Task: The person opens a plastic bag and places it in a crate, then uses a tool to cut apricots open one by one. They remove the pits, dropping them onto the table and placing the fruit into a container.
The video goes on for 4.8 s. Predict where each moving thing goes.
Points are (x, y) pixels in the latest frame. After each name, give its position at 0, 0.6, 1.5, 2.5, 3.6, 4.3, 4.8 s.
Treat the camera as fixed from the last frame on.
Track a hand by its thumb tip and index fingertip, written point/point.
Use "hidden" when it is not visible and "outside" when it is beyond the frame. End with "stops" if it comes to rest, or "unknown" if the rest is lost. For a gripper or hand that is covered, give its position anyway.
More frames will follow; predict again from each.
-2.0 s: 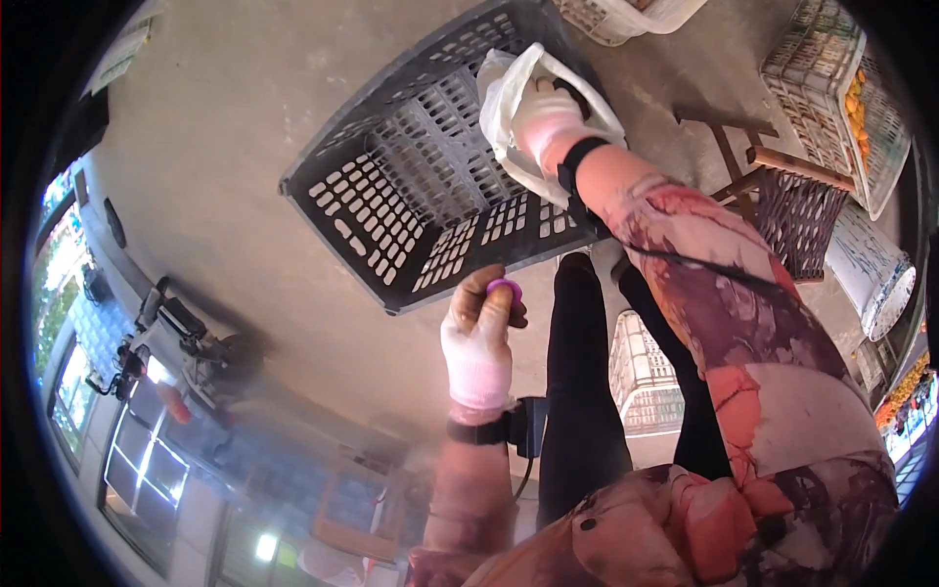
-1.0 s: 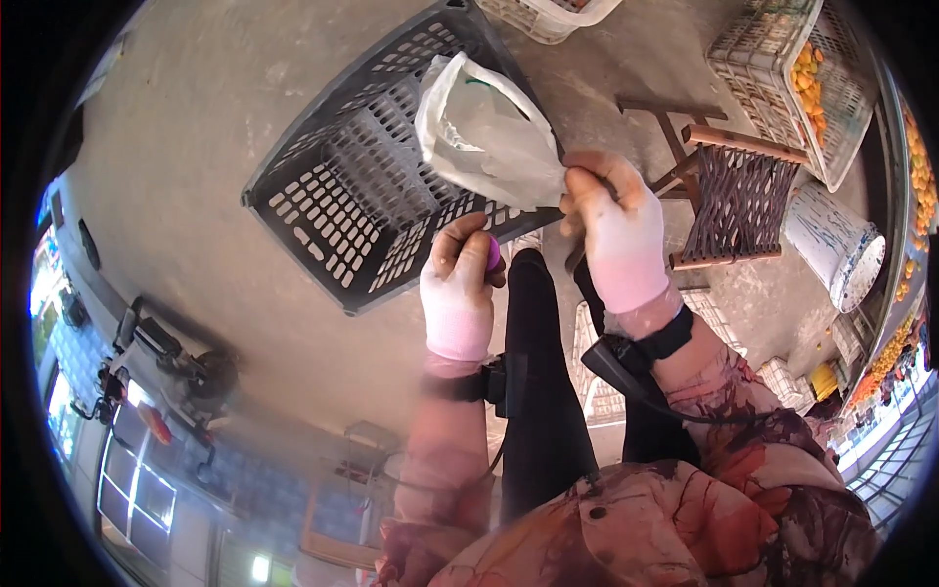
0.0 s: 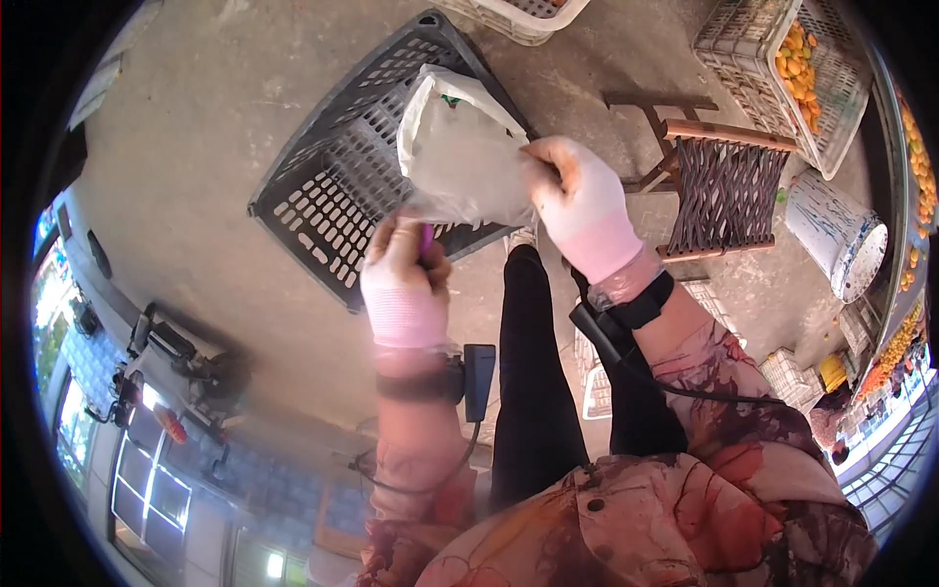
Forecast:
small purple container: (427, 239) (481, 166) hidden hidden hidden hidden hidden
clear plastic bag: (469, 173) (456, 169) (470, 151) hidden hidden hidden hidden
wooden folding stool with woven seat: (725, 191) (725, 191) (725, 191) (725, 191) (730, 210) (665, 233) (691, 237)
left hand: (408, 212)/(421, 212) (474, 225)/(439, 194) (479, 197)/(453, 168) (443, 244)/(390, 191) (828, 182)/(816, 165) (746, 167)/(736, 148) (766, 192)/(759, 173)
right hand: (528, 169)/(527, 160) (523, 151)/(524, 149) (506, 197)/(502, 174) (761, 321)/(766, 281) (890, 173)/(889, 170) (906, 158)/(906, 157) unknown

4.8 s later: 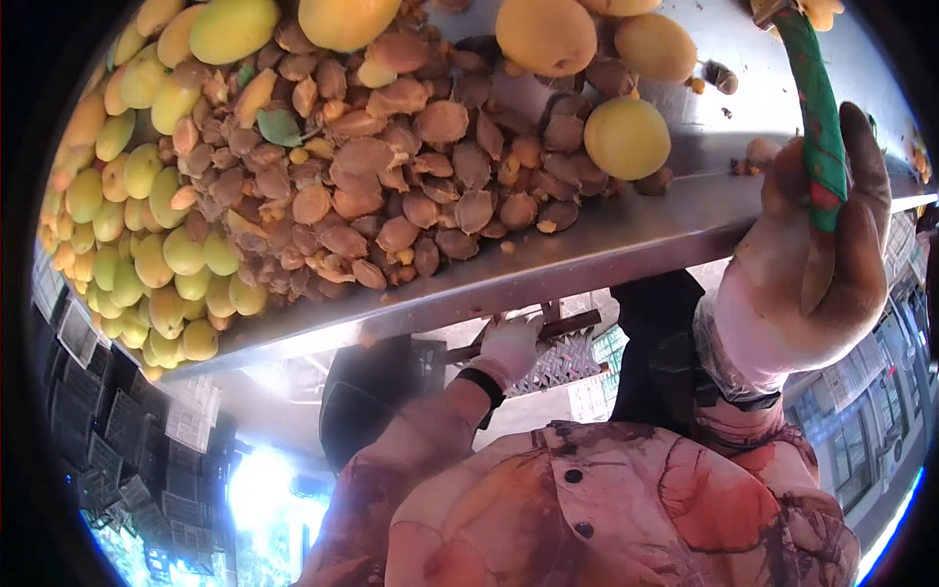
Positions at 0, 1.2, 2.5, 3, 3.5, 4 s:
green-handled curved pitting knife: (813, 103) (887, 286) (451, 490) (466, 387) (405, 83) (404, 192)
orange apricot: hidden hidden (399, 525) (400, 516) (263, 273) (161, 297)
left hand: (549, 339)/(544, 307) (450, 401)/(431, 347) (394, 550)/(361, 511) (397, 548)/(393, 496) (291, 372)/(235, 101) (136, 421)/(122, 163)
right hand: (840, 213)/(836, 123) (905, 323)/(905, 267) (456, 491)/(495, 483) (469, 410)/(520, 388) (432, 203)/(486, 103) (410, 275)/(408, 175)

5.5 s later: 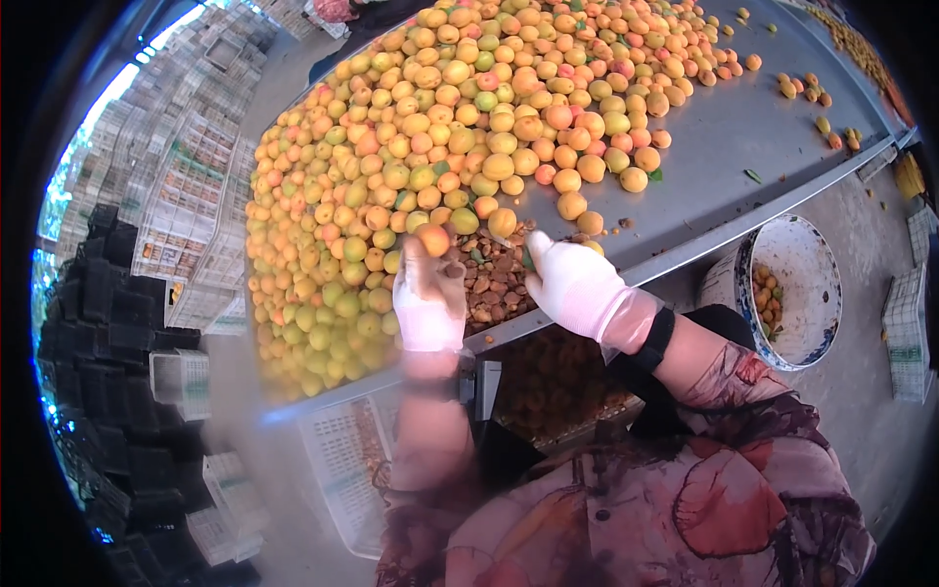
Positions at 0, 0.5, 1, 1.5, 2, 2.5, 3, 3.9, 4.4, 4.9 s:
green-handled curved pitting knife: (524, 257) (522, 221) (514, 237) (500, 311) (523, 235) (558, 176) (559, 183) (579, 236) (566, 190) (542, 209)
orange apricot: (431, 241) (510, 237) (484, 259) (457, 264) (454, 278) (507, 285) (506, 283) hidden hidden hidden
orange apricot: (590, 223) (590, 223) (590, 223) (590, 223) (590, 223) (590, 223) (590, 223) (571, 212) (562, 206) (498, 238)
left hand: (408, 239)/(433, 227) (509, 263)/(502, 233) (450, 250)/(479, 236) (426, 257)/(458, 250) (415, 255)/(453, 261) (471, 253)/(515, 268) (510, 266)/(493, 245) (523, 351)/(515, 346) (508, 265)/(497, 256) (494, 249)/(508, 223)
right hand: (528, 274)/(538, 260) (509, 234)/(519, 238) (505, 256)/(503, 245) (501, 337)/(504, 332) (512, 258)/(503, 262) (534, 174)/(529, 205) (536, 179)/(537, 201) (584, 252)/(593, 240) (564, 213)/(578, 194) (526, 235)/(534, 203)

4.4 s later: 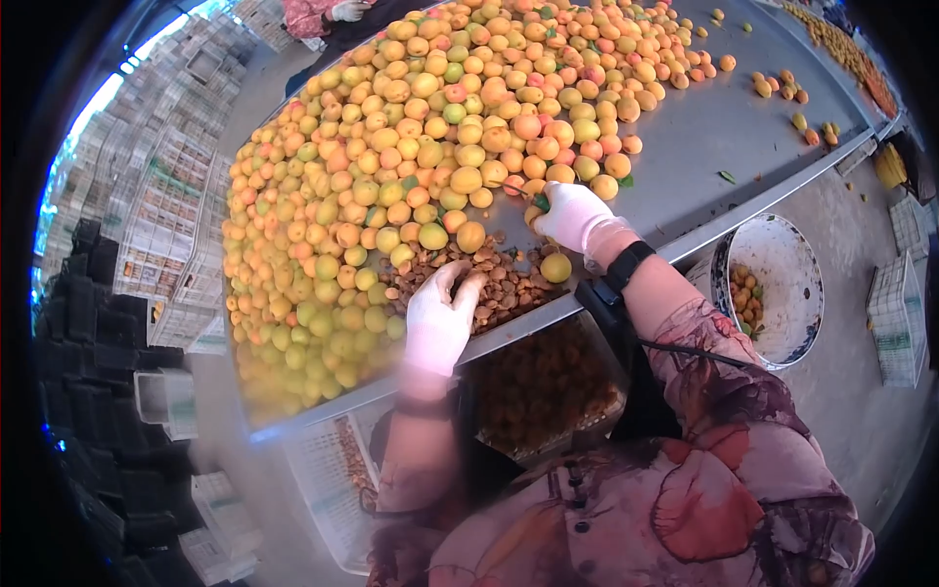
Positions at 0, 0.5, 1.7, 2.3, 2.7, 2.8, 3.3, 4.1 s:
green-handled curved pitting knife: (537, 201) (509, 222) (491, 260) (491, 272) (492, 280) (487, 279) (484, 285) (476, 289)
orange apricot: (534, 217) (463, 253) (462, 270) (449, 264) (446, 266) (446, 263) (448, 266) (429, 272)
left hand: (478, 279)/(468, 271) (462, 264)/(476, 237) (464, 280)/(469, 254) (423, 262)/(460, 241) (446, 271)/(440, 242) (457, 270)/(451, 245) (449, 277)/(443, 246) (399, 268)/(432, 266)
right hand: (536, 224)/(550, 204) (493, 249)/(502, 217) (489, 285)/(494, 276) (494, 295)/(501, 273) (496, 299)/(506, 275) (492, 301)/(504, 277) (487, 303)/(500, 284) (492, 302)/(499, 286)

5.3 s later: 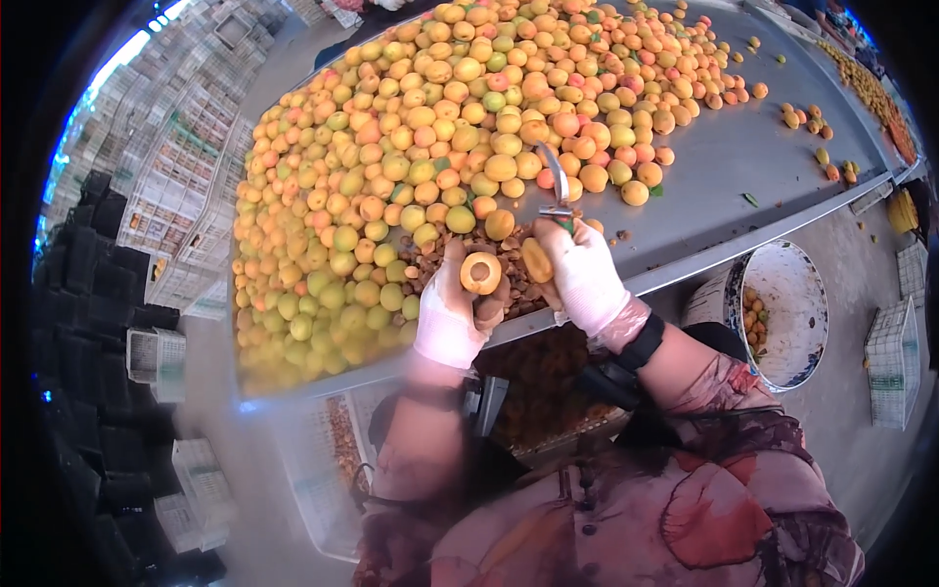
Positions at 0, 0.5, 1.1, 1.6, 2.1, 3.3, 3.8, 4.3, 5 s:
green-handled curved pitting knife: (558, 214) (557, 206) (542, 200) (573, 192) (504, 206) (540, 174) (517, 228) (536, 251) (559, 206)
orange apricot: (480, 273) (489, 283) (503, 286) (497, 284) (469, 257) hidden hidden hidden hidden
small reddish apricot: (546, 178) (546, 178) (546, 178) (546, 178) (546, 178) hidden (507, 240) (512, 258) (491, 252)
left hand: (449, 242)/(491, 260) (442, 245)/(501, 263) (464, 245)/(508, 251) (457, 243)/(501, 256) (429, 233)/(468, 239) (500, 256)/(515, 272) (498, 250)/(500, 235) (503, 266)/(513, 238) (458, 244)/(486, 234)
right hand: (541, 227)/(533, 235) (530, 228)/(521, 238) (511, 194)/(507, 208) (547, 179)/(547, 200) (479, 222)/(489, 223) (554, 177)/(548, 170) (522, 257)/(512, 219) (527, 282)/(520, 242) (528, 249)/(522, 239)

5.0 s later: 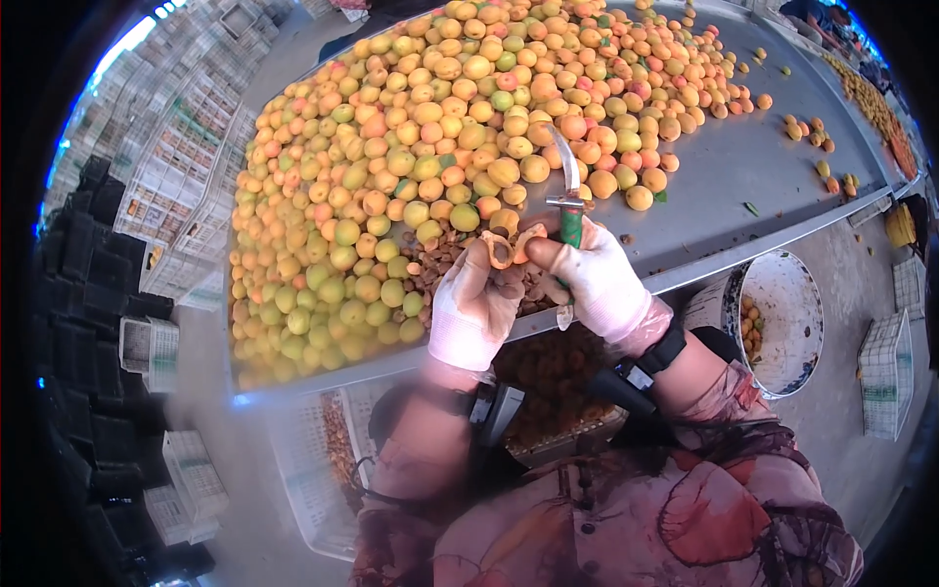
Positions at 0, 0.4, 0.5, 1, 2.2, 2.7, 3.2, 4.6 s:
green-handled curved pitting knife: (569, 207) (541, 250) (541, 230) (537, 246) (697, 161) (668, 171) (630, 180) (594, 223)
small reddish apricot: (500, 249) (490, 251) (503, 254) (478, 250) hidden hidden hidden hidden
yellow apricot: hidden hidden hidden hidden (619, 234) (585, 267) (585, 267) hidden
left hand: (466, 241)/(494, 232) (459, 242)/(491, 231) (492, 248)/(511, 233) (465, 245)/(472, 228) (584, 273)/(583, 249) (486, 205)/(468, 191) (484, 231)/(484, 205) (538, 261)/(527, 225)
right hand: (537, 248)/(531, 238) (527, 280)/(521, 268) (523, 252)/(521, 246) (531, 269)/(538, 251) (688, 167)/(676, 163) (659, 178)/(652, 174) (626, 199)/(621, 193) (586, 234)/(561, 240)

